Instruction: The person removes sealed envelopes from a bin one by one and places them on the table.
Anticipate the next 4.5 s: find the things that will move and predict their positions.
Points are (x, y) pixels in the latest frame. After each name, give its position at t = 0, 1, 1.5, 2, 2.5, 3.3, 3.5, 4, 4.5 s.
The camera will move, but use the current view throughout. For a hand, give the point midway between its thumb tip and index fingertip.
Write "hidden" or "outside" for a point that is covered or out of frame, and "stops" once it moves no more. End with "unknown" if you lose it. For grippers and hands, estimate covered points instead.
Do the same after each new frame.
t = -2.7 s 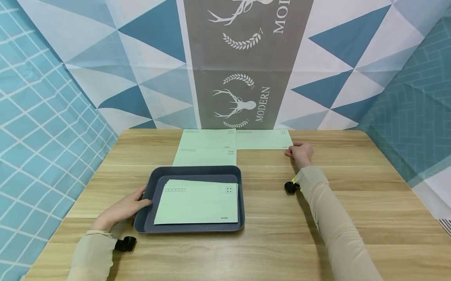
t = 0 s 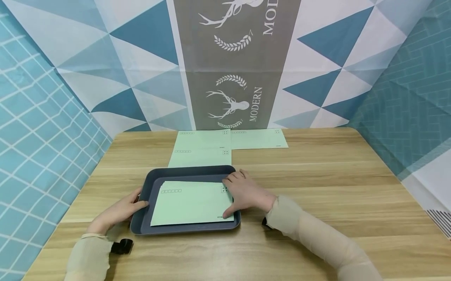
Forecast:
light green envelope: (194, 203) (194, 205) (190, 204) (188, 203) (186, 199) (197, 191) (199, 188) (208, 176) (219, 166)
right hand: (218, 199) (217, 196) (215, 192) (215, 186) (215, 188) (224, 173) (226, 172) (237, 166) (249, 160)

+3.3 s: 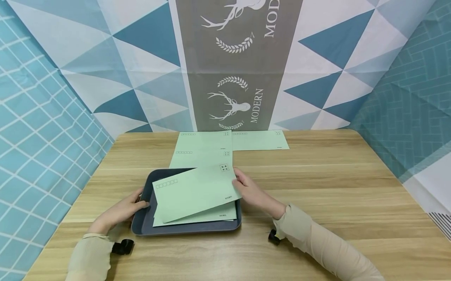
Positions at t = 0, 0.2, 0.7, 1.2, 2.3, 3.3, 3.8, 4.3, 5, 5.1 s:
light green envelope: (198, 192) (200, 189) (208, 177) (220, 168) (246, 150) (264, 155) (264, 159) (264, 161) stops
right hand: (225, 174) (227, 173) (238, 167) (250, 161) (276, 150) (295, 155) (292, 160) (290, 161) stops

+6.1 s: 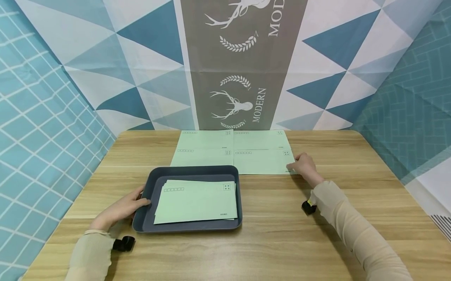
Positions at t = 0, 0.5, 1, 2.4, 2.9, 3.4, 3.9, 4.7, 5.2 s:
light green envelope: (197, 201) (197, 201) (197, 201) (196, 200) (197, 200) (195, 200) (197, 197) (197, 190) (197, 188)
right hand: (291, 163) (283, 159) (246, 164) (223, 197) (223, 195) (224, 195) (225, 192) (224, 186) (225, 183)

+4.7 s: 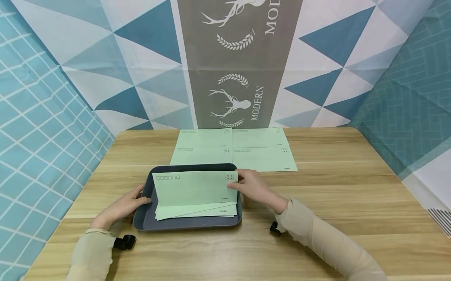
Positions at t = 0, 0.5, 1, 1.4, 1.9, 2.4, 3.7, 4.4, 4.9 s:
light green envelope: (197, 188) (197, 186) (207, 186) (215, 178) (231, 170) (254, 168) (278, 181) (274, 188) (273, 186)
right hand: (223, 184) (224, 181) (234, 171) (244, 166) (260, 162) (284, 157) (308, 172) (298, 178) (299, 180)

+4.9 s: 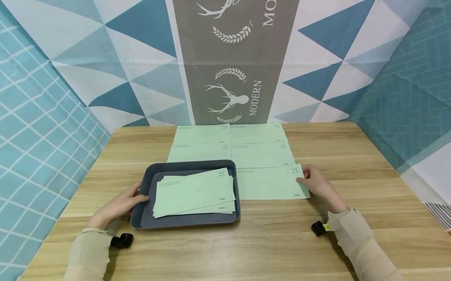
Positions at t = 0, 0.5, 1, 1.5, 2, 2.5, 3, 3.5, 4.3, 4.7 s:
right hand: (298, 176) (297, 177) (297, 177) (295, 175) (281, 174) (245, 176) (231, 172) (219, 177) (214, 185) (214, 186)

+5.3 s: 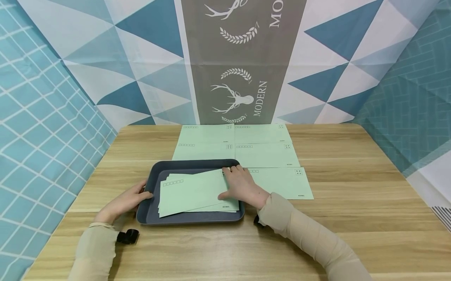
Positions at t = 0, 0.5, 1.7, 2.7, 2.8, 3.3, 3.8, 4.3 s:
light green envelope: (197, 191) (195, 193) (201, 186) (232, 183) (236, 183) (252, 195) (268, 204) (285, 213)
right hand: (216, 185) (216, 182) (228, 172) (264, 175) (268, 175) (285, 186) (299, 193) (318, 204)

